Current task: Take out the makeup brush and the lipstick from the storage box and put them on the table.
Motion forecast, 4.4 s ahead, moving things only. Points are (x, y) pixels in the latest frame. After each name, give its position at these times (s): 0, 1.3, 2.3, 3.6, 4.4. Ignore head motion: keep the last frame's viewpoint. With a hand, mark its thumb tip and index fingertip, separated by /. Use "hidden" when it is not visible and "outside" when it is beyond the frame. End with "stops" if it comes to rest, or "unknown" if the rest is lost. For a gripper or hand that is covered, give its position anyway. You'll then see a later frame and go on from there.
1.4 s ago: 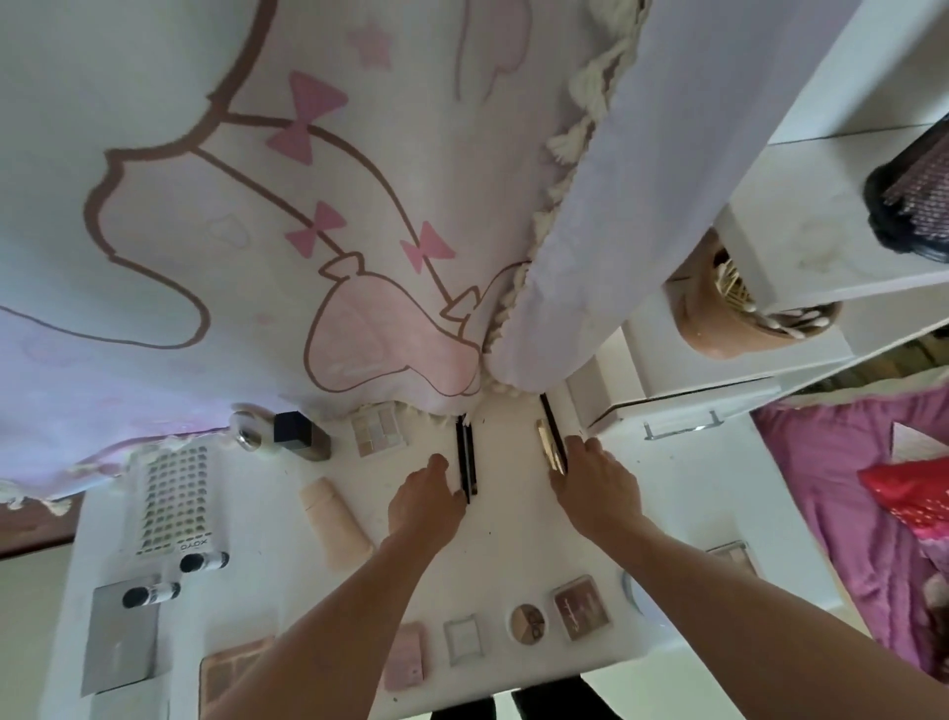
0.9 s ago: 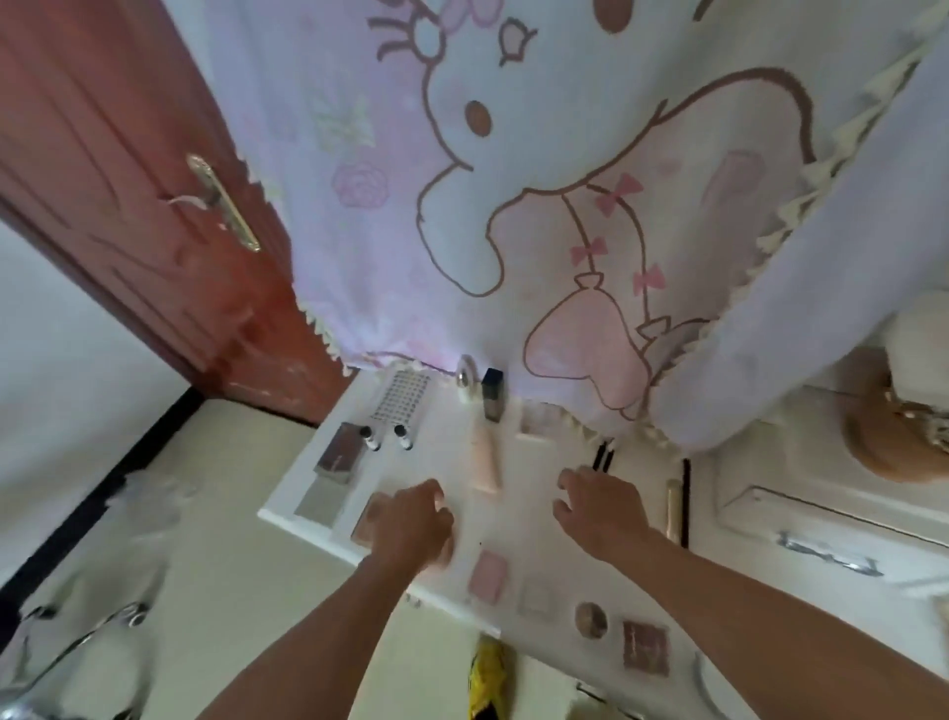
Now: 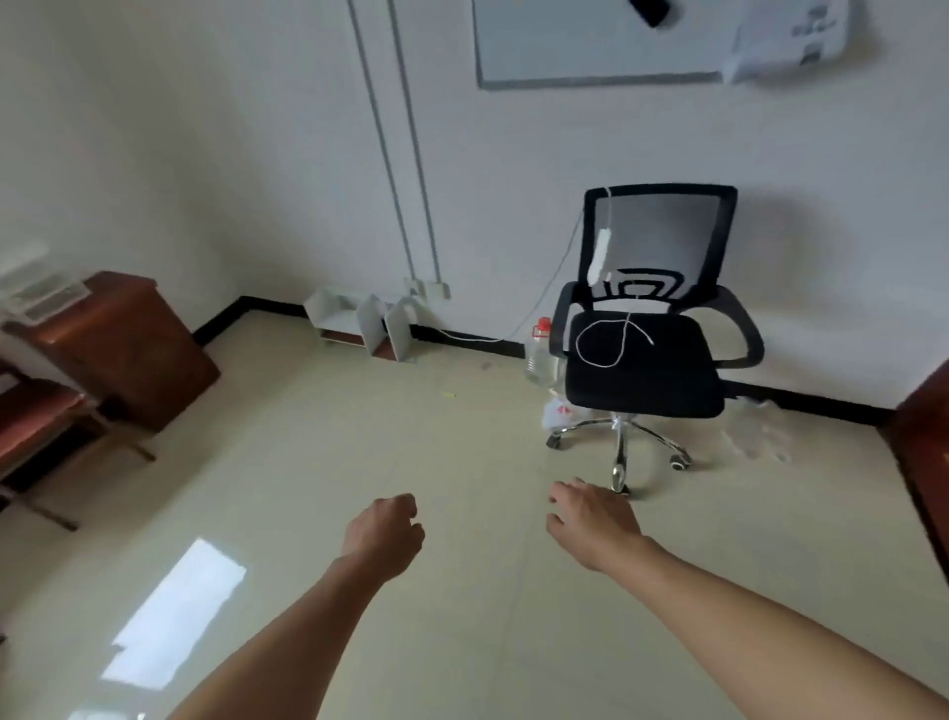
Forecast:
left hand: (416, 520)/(415, 505) (118, 338)/(115, 342) (27, 301)/(25, 307) outside outside
right hand: (551, 506)/(552, 495) (196, 295)/(200, 297) (84, 266)/(87, 269) (40, 277)/(43, 280) (62, 288)/(71, 289)

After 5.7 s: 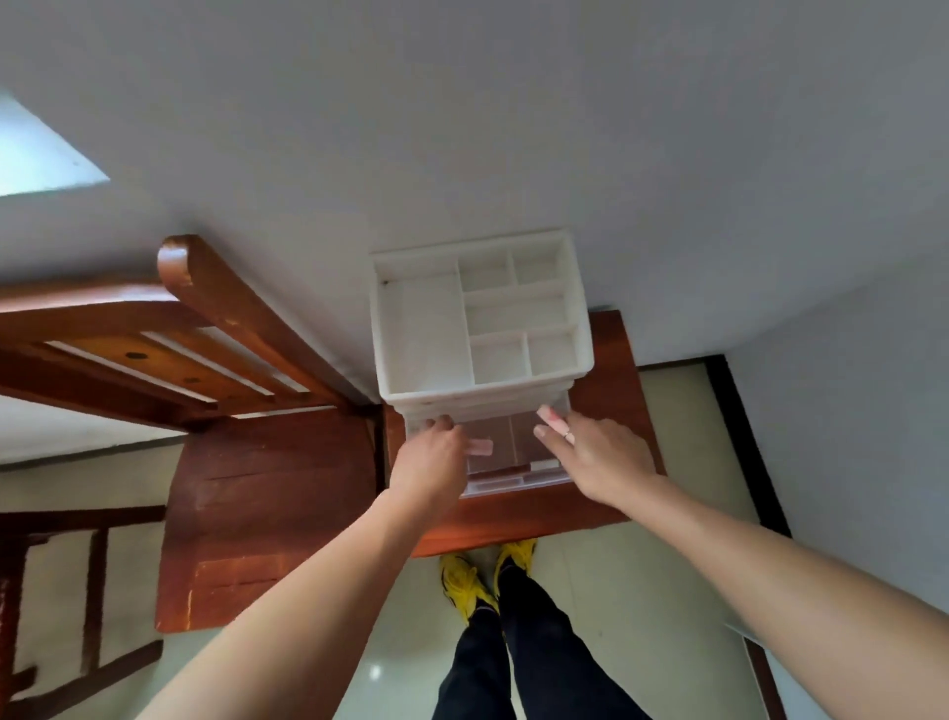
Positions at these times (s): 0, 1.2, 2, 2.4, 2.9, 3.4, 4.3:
clear plastic drawer: (501, 450) (501, 450) (500, 417) (502, 417) (502, 417) hidden hidden
pink lip gloss tube: (474, 447) (528, 466) (378, 466) (337, 509) outside outside hidden
brown makeup pencil with silver cap: (516, 471) (527, 470) (383, 440) (339, 481) outside outside hidden
peach makeup pen: (565, 434) (610, 507) (529, 464) (510, 473) hidden hidden hidden
pink lipstick tube: (553, 422) (627, 462) (563, 434) (539, 426) (303, 565) outside hidden
left hand: (450, 450)/(468, 432) (521, 472)/(522, 470) (368, 460)/(366, 467) (323, 512)/(326, 499) outside outside unknown
right hand: (541, 424)/(563, 439) (600, 463)/(599, 480) (547, 408)/(531, 420) (514, 417)/(507, 431) (318, 576)/(339, 591) outside unknown

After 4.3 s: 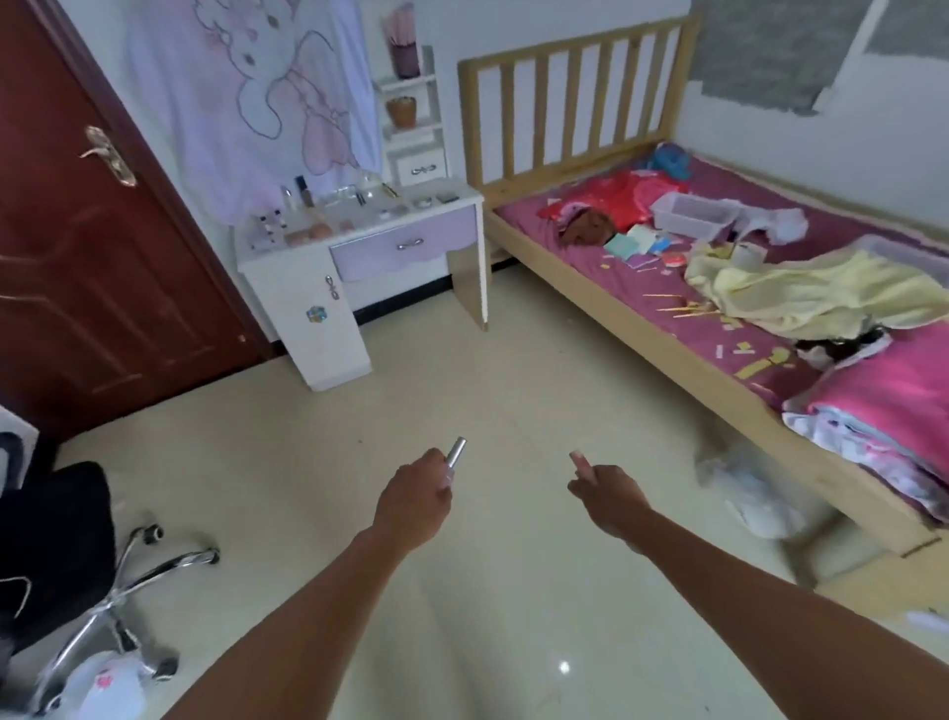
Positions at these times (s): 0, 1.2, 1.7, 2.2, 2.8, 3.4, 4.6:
pink lip gloss tube: (445, 477) (352, 173) (319, 156) (314, 161) (318, 168) (322, 176) (332, 169)
brown makeup pencil with silver cap: (452, 457) (354, 179) (323, 163) (318, 171) (324, 190) (320, 184) (320, 169)
peach makeup pen: hidden hidden hidden (353, 164) (347, 187) stops
pink lipstick tube: (583, 466) (425, 182) (382, 168) (353, 157) (348, 182) (358, 185) (356, 160)
left hand: (437, 481)/(438, 480) (354, 202)/(356, 199) (327, 184)/(322, 179) (323, 189)/(316, 180) (327, 201)/(323, 203) (327, 192)/(326, 197) (286, 189)/(285, 194)
right hand: (573, 478)/(571, 478) (427, 200)/(427, 201) (384, 181)/(388, 188) (356, 173)/(360, 174) (349, 190)/(359, 197) (358, 196)/(366, 197) (309, 184)/(313, 188)

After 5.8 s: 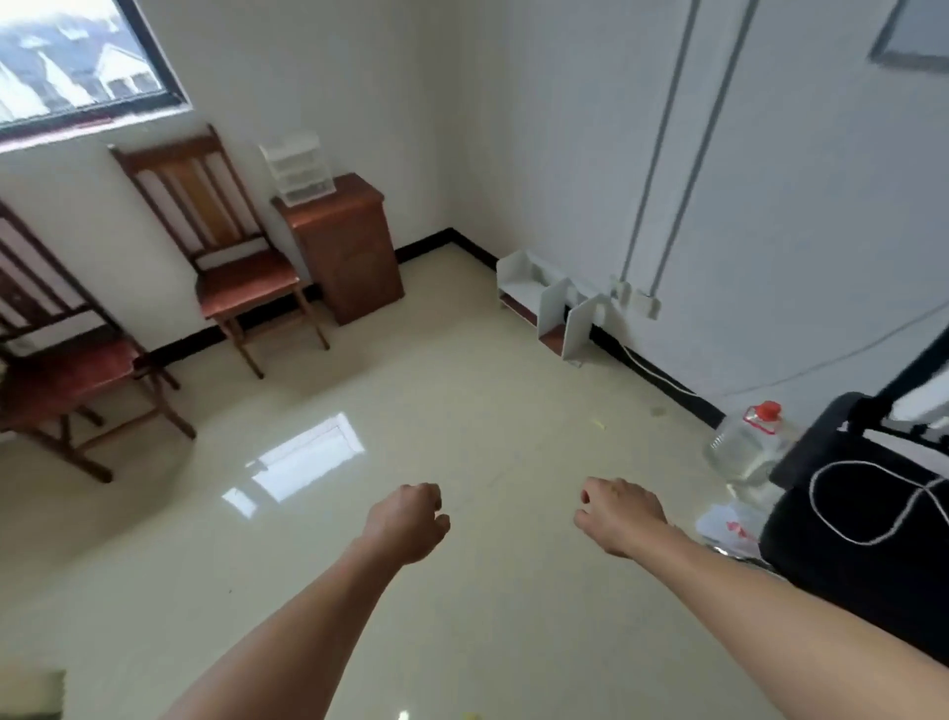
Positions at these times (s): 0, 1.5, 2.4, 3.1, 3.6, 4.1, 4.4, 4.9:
left hand: (446, 511)/(437, 502) (284, 163)/(282, 167) (264, 166)/(262, 176) (273, 192)/(271, 195) (281, 196)/(278, 202) (280, 198)/(279, 203) (279, 197)/(279, 200) (269, 205)/(271, 208)
right hand: (582, 504)/(588, 497) (336, 140)/(338, 142) (307, 157)/(314, 159) (314, 178)/(315, 180) (324, 189)/(330, 193) (312, 183)/(313, 185) (303, 196)/(305, 198) (308, 203)/(310, 203)

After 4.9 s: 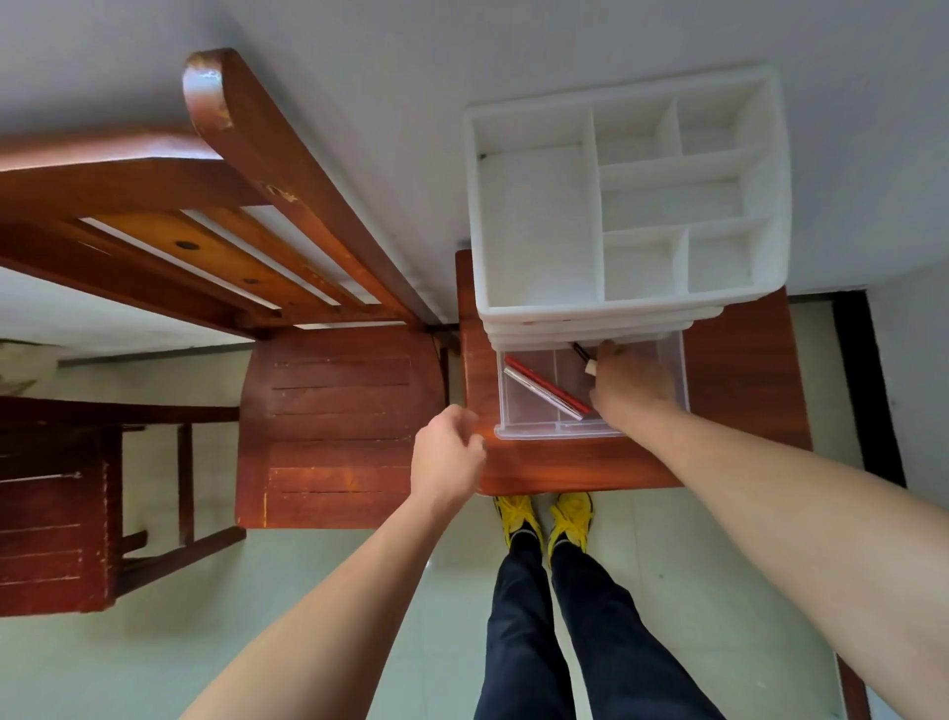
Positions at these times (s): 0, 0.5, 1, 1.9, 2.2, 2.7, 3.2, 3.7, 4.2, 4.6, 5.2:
clear plastic drawer: (590, 386) (590, 386) (590, 386) (585, 357) (596, 346) (596, 346) (596, 346) hidden hidden hidden hidden
red and silver makeup pencils: (544, 389) (557, 400) (573, 390) (461, 388) (444, 394) (372, 459) outside outside hidden hidden hidden
black pencil and beige tube: (590, 364) (648, 364) (734, 449) (641, 388) (630, 385) (589, 414) outside outside hidden hidden hidden
left hand: (469, 433)/(475, 415) (524, 391)/(541, 369) (551, 393)/(560, 369) (436, 408)/(432, 414) (422, 412)/(417, 419) (357, 488)/(347, 492) outside outside unknown
right hand: (602, 378)/(608, 354) (648, 376)/(655, 385) (689, 443)/(693, 464) (630, 341)/(617, 349) (617, 346)/(612, 350) (560, 419)/(600, 438) outside outside unknown

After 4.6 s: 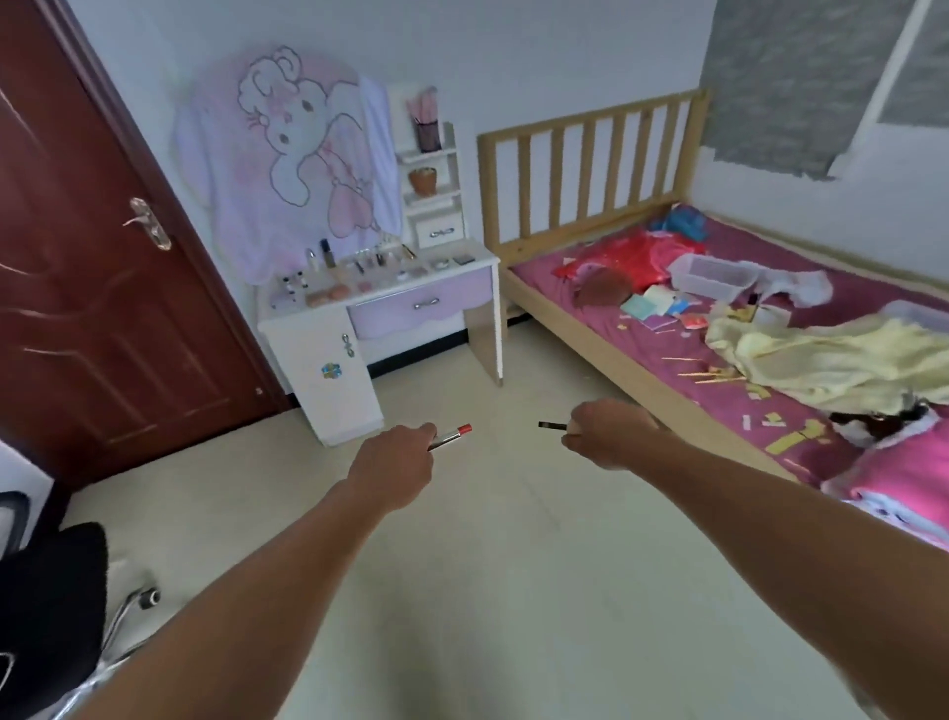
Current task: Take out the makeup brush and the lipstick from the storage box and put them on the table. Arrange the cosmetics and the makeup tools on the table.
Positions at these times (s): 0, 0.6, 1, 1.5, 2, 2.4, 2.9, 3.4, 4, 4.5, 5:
red and silver makeup pencils: (449, 436) (395, 296) (387, 265) (381, 254) (378, 253) (385, 262) (389, 269) stops
black pencil and beige tube: (559, 426) (469, 292) (445, 262) (433, 238) (419, 233) (417, 249) (417, 258) (423, 259) stops
left hand: (422, 443)/(427, 439) (376, 292)/(380, 296) (378, 259)/(382, 261) (379, 241)/(378, 249) (374, 241)/(375, 247) (382, 250)/(379, 252) (388, 259)/(386, 259) (390, 260)/(386, 259) (387, 255)/(382, 256) (354, 247)/(351, 250) (273, 265)/(273, 266)
right hand: (567, 428)/(582, 428) (468, 290)/(480, 290) (447, 259)/(455, 261) (433, 234)/(439, 236) (419, 227)/(422, 232) (413, 242)/(417, 246) (409, 250)/(416, 252) (415, 249)/(422, 251) (417, 245)/(424, 247) (389, 238)/(393, 241) (319, 251)/(321, 253)

